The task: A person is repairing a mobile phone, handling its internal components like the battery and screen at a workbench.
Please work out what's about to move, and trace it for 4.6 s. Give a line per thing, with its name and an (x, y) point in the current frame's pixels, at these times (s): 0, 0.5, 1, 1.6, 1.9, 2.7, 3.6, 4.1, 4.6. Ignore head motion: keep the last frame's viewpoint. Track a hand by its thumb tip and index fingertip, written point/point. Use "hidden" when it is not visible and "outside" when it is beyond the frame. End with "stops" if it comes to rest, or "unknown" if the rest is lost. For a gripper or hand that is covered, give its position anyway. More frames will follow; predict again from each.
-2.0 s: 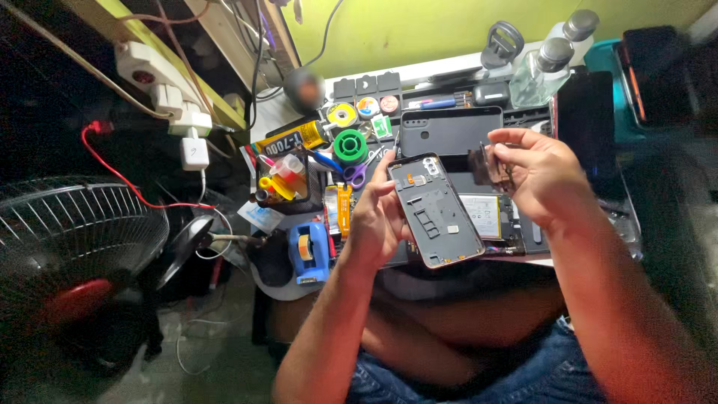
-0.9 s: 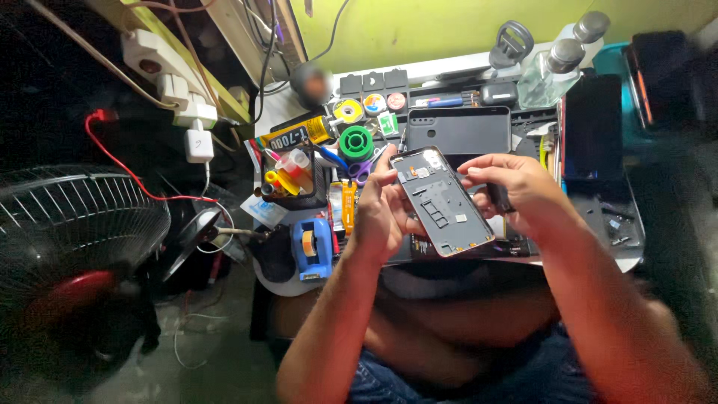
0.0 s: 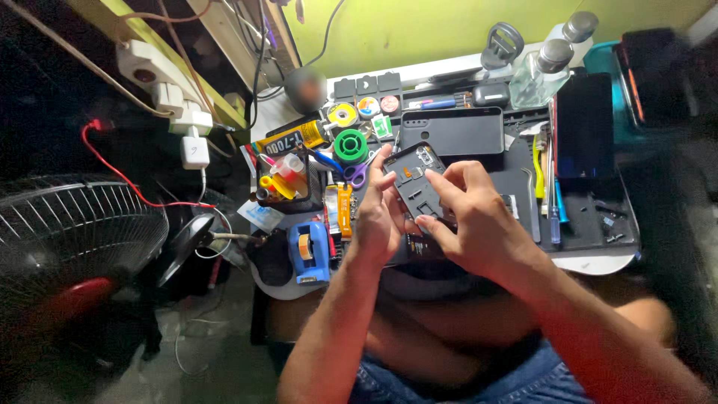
phone back cover housing: (424, 193) (426, 190) (428, 206) (430, 193) (430, 193) (439, 195) (432, 196) stops
small black motherboard cover plate: (457, 205) (439, 210) (448, 222) (450, 210) (450, 211) (461, 213) (458, 217) stops
left hand: (390, 177)/(388, 147) (385, 166)/(386, 140) (399, 178)/(395, 150) (416, 194)/(388, 161) (418, 198)/(388, 161) (417, 196)/(388, 157) (418, 199)/(391, 161) (421, 200)/(393, 159) (423, 201)/(398, 157)
right hand: (423, 219)/(427, 174) (439, 178)/(429, 149) (419, 186)/(403, 168) (439, 165)/(441, 130) (441, 163)/(451, 130) (453, 163)/(451, 138) (445, 164)/(436, 138) (447, 169)/(438, 144) (450, 167)/(439, 143)

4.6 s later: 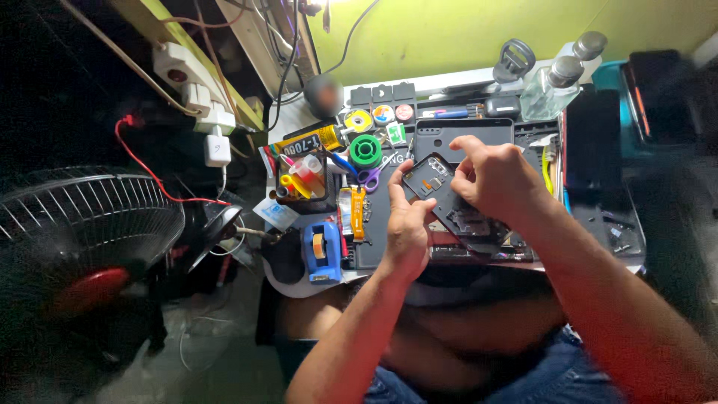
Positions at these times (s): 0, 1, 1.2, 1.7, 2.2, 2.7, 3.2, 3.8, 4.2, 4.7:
phone back cover housing: (445, 200) (420, 213) (420, 217) (420, 219) (420, 221) (416, 217) (391, 169) (383, 179) stops
small black motherboard cover plate: (470, 223) (426, 239) (422, 245) (422, 247) (419, 248) (417, 243) (384, 198) (380, 207) stops
left hand: (437, 201)/(414, 160) (418, 197)/(390, 168) (425, 193)/(391, 168) (428, 202)/(397, 172) (432, 203)/(395, 173) (430, 197)/(393, 170) (416, 151)/(380, 121) (400, 159)/(365, 129) (405, 159)/(368, 130) (398, 163)/(367, 133)
right hand: (463, 171)/(453, 148) (484, 185)/(474, 167) (466, 204)/(456, 185) (460, 210)/(452, 194) (442, 218)/(435, 192) (438, 216)/(430, 193) (333, 271)/(328, 265) (319, 264)/(316, 266) (324, 277)/(321, 284) (322, 279)/(322, 283)

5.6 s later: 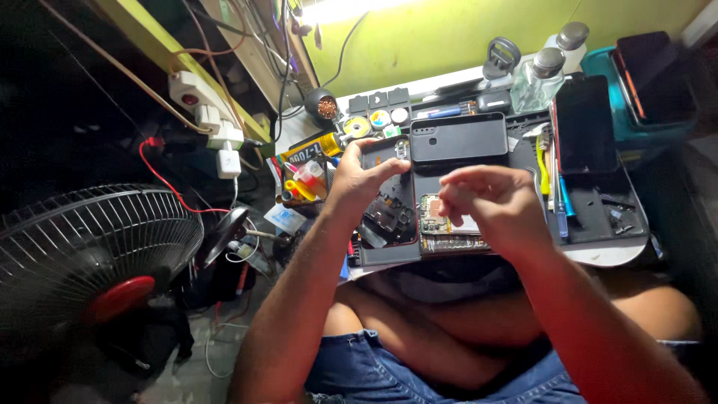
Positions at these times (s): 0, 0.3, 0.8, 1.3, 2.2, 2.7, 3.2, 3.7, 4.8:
phone back cover housing: (392, 192) (393, 197) (394, 202) (395, 202) (394, 204) (395, 205) (395, 204) (400, 206) (418, 211)
small black motherboard cover plate: (387, 220) (388, 224) (387, 225) (388, 225) (388, 228) (392, 231) (392, 230) (395, 233) (414, 234)
left hand: (410, 165)/(379, 143) (412, 168)/(383, 146) (414, 179)/(385, 151) (419, 186)/(389, 152) (416, 186)/(385, 153) (417, 187)/(384, 156) (411, 186)/(380, 153) (421, 186)/(391, 153) (438, 193)/(404, 158)
right hand: (444, 193)/(440, 183) (436, 178)/(432, 161) (426, 176)/(422, 175) (424, 178)/(421, 175) (418, 180)/(415, 181) (414, 181)/(407, 180) (423, 183)/(409, 187) (425, 181)/(407, 191) (434, 188)/(420, 195)

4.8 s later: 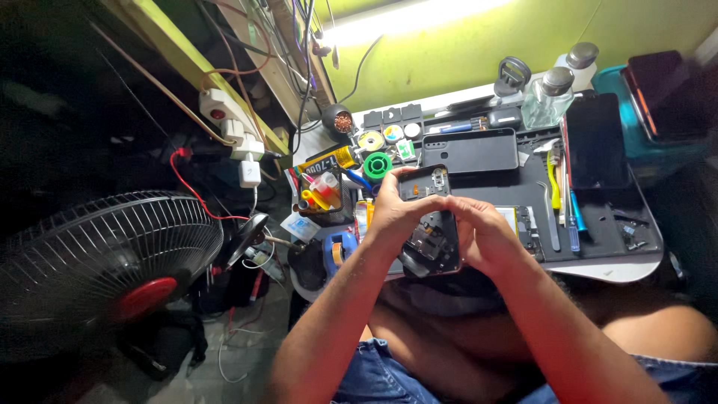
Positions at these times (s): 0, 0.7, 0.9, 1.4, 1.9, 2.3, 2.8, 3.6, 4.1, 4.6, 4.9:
phone back cover housing: (431, 221) (432, 202) (456, 200) (477, 161) (466, 156) (473, 154) stops
small black motherboard cover plate: (426, 244) (441, 224) (469, 215) (502, 170) (489, 156) (497, 154) stops
opened phone body with battery: (505, 223) (505, 223) (505, 223) (505, 223) (505, 223) (505, 223) (493, 234) (489, 232) (487, 233) stops
left hand: (450, 204)/(418, 170) (427, 178)/(398, 171) (426, 179)/(413, 176) (423, 207)/(420, 194) (438, 214)/(434, 198) (436, 212)/(436, 200) (461, 234)/(461, 209) (454, 230)/(455, 217) stops
right hand: (447, 200)/(433, 206) (451, 240)/(456, 198) (448, 243)/(475, 181) (491, 194)/(495, 140) (487, 179)/(483, 137) (471, 200)/(470, 174) (468, 260)/(465, 213) (468, 258)/(456, 227) stops

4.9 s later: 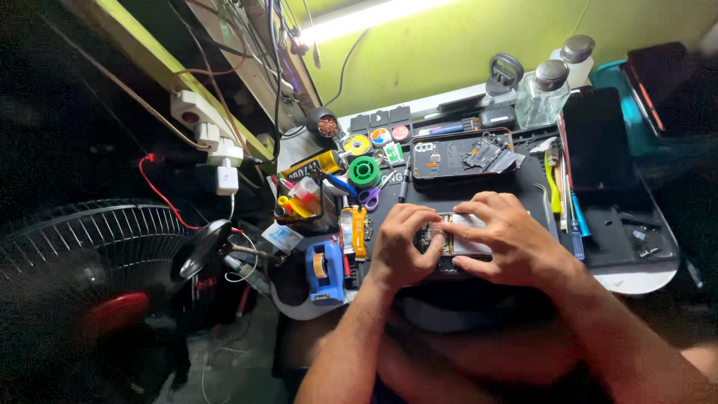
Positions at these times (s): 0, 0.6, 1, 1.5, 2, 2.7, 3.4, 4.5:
left hand: (441, 235)/(442, 221) (441, 235)/(440, 221) (440, 234)/(440, 220) (440, 234)/(439, 221) (440, 234)/(439, 222) (438, 235)/(438, 223) (438, 233)/(437, 221) (418, 220)/(429, 212)
right hand: (454, 263)/(446, 233) (452, 260)/(443, 231) (453, 259)/(444, 231) (452, 260)/(445, 232) (453, 260)/(445, 231) (452, 259)/(444, 232) (452, 259)/(443, 230) (465, 264)/(459, 209)

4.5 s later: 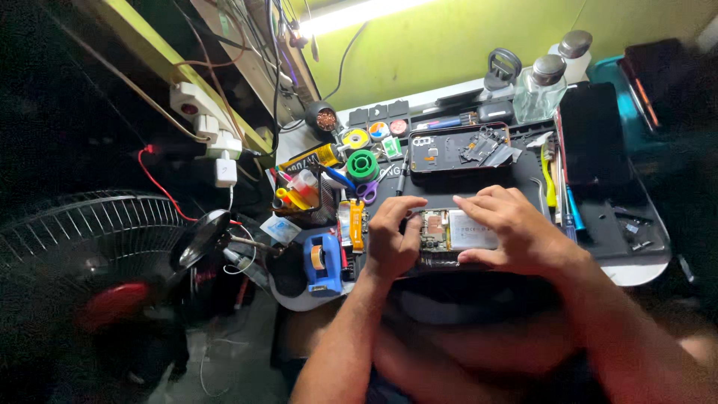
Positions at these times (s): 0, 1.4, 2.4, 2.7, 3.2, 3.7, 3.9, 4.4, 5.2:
opened phone body with battery: (464, 230) (458, 234) (460, 241) (460, 241) (459, 241) (459, 238) (458, 237) (460, 239) (450, 231)
left hand: (415, 214)/(426, 205) (433, 225)/(436, 201) (442, 232)/(437, 206) (437, 229)/(437, 203) (437, 235)/(441, 208) (422, 223)/(431, 200) (423, 228)/(433, 199) (428, 226)/(433, 192) (434, 200)/(426, 221)
right hand: (462, 257)/(455, 203) (452, 259)/(449, 214) (455, 267)/(441, 229) (455, 266)/(442, 228) (458, 268)/(445, 231) (456, 267)/(450, 218) (454, 263)/(452, 214) (458, 269)/(442, 220) (456, 257)/(445, 213)

